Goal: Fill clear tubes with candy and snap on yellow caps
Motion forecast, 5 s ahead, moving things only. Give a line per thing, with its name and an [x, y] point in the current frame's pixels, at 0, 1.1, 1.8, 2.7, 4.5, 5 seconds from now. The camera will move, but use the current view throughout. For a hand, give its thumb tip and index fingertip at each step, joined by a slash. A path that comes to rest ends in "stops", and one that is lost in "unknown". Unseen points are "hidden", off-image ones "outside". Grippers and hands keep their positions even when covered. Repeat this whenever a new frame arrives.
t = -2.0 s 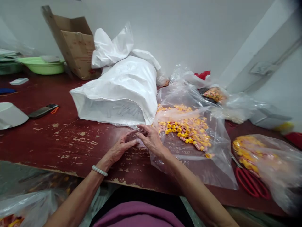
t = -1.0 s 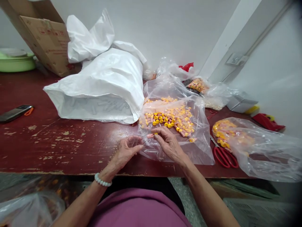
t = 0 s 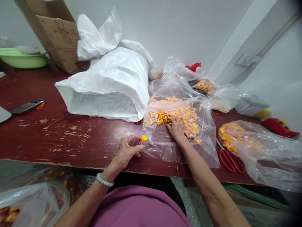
bunch of clear plastic tubes: [138, 144] [143, 147] [144, 144] [146, 145] hidden hidden
yellow cap with pink candy: [144, 139] [150, 143] [151, 141] [152, 144] hidden hidden
yellow cap with pink candy: hidden [153, 136] [145, 139] [148, 142] hidden hidden
left hand: [146, 146]/[144, 140] [150, 148]/[149, 144] [151, 148]/[149, 144] [151, 150]/[150, 148] unknown
right hand: [167, 123]/[170, 121] [155, 138]/[151, 135] [164, 131]/[158, 129] [156, 137]/[152, 136] [172, 122]/[171, 119] [172, 121]/[177, 115]

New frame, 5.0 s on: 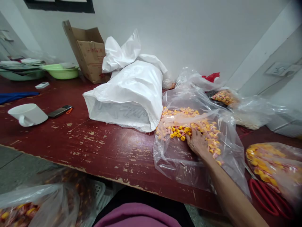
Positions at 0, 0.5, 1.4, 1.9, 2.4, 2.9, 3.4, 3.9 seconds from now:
bunch of clear plastic tubes: hidden hidden hidden hidden [148, 129] [156, 155] [151, 157] [159, 161]
yellow cap with pink candy: hidden hidden hidden [194, 139] [188, 142] [163, 152] [154, 152] [165, 159]
right hand: [188, 134]/[193, 129] [176, 144]/[178, 139] [171, 150]/[167, 147] [192, 139]/[192, 136] [185, 142]/[186, 142] [167, 154]/[164, 154] [189, 157]/[186, 154] [184, 161]/[178, 153]

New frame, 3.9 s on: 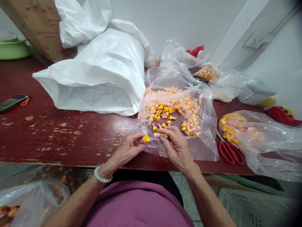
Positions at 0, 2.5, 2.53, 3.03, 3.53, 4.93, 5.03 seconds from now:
left hand: [148, 144]/[150, 141] [5, 192]/outside [5, 192]/outside [95, 96]/[89, 92] [126, 92]/[121, 97] [104, 128]/[111, 120] [107, 132]/[115, 123]
right hand: [162, 137]/[157, 131] [135, 152]/[132, 147] [135, 151]/[132, 147] [139, 150]/[134, 146] stops

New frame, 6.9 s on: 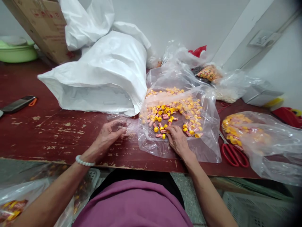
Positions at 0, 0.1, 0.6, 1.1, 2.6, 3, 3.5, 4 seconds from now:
bunch of clear plastic tubes: [120, 127] [125, 132] [141, 147] [143, 149] [137, 149] [139, 148] [143, 152] [146, 152]
yellow cap with pink candy: hidden hidden [156, 143] [150, 143] [136, 140] [138, 140] [143, 145] [146, 147]
yellow cap with pink candy: hidden hidden hidden hidden [160, 136] [165, 136] [167, 136] [162, 145]
left hand: [127, 128]/[127, 124] [134, 136]/[133, 131] [148, 153]/[150, 147] [149, 155]/[152, 148] [146, 150]/[145, 143] [146, 149]/[145, 142] [152, 156]/[150, 148] [154, 158]/[151, 153]
right hand: [168, 133]/[165, 129] [168, 133]/[166, 130] [161, 145]/[154, 139] [143, 164]/[150, 135] [162, 141]/[157, 135] [165, 138]/[163, 133] [170, 139]/[168, 136] [166, 144]/[162, 139]

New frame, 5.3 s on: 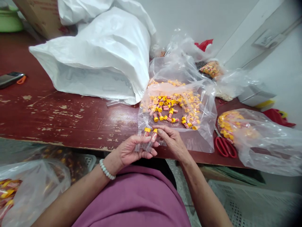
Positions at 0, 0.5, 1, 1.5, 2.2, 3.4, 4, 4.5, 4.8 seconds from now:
bunch of clear plastic tubes: [145, 143] [145, 141] [149, 142] [145, 136] [146, 137] [142, 144] [122, 148] hidden hidden
yellow cap with pink candy: [154, 134] [152, 132] [160, 133] [150, 130] hidden hidden hidden hidden hidden
left hand: [152, 139]/[156, 140] [152, 138]/[156, 135] [156, 140]/[162, 137] [153, 138]/[152, 135] [157, 144]/[154, 144] [152, 151]/[154, 143] [127, 151]/[128, 146] outside outside
right hand: [158, 130]/[152, 128] [143, 155]/[150, 126] [164, 148]/[156, 129] [172, 120]/[170, 115] [151, 137]/[149, 127] [138, 157]/[140, 136] [123, 160]/[123, 133] [133, 140]/[133, 130] [132, 140]/[130, 132]

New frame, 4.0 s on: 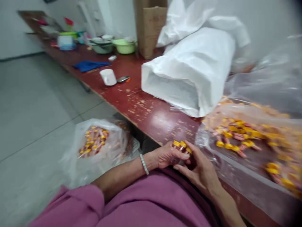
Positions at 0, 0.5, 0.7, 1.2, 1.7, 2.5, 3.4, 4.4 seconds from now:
bunch of clear plastic tubes: hidden hidden hidden hidden hidden [193, 117] [205, 147] [199, 143]
yellow cap with pink candy: hidden hidden hidden hidden hidden hidden [215, 148] [205, 142]
left hand: [190, 158]/[188, 154] [100, 132]/[98, 133] [101, 132]/[98, 130] [173, 114]/[178, 107] [173, 95]/[174, 91] [200, 124]/[200, 117] [219, 156]/[215, 151] [211, 153]/[208, 148]
right hand: [176, 163]/[185, 140] [188, 150]/[189, 140] [187, 149]/[187, 142] [188, 150]/[187, 143] [192, 150]/[190, 143] [236, 149]/[235, 143] [216, 154]/[215, 147] [234, 145]/[229, 142]

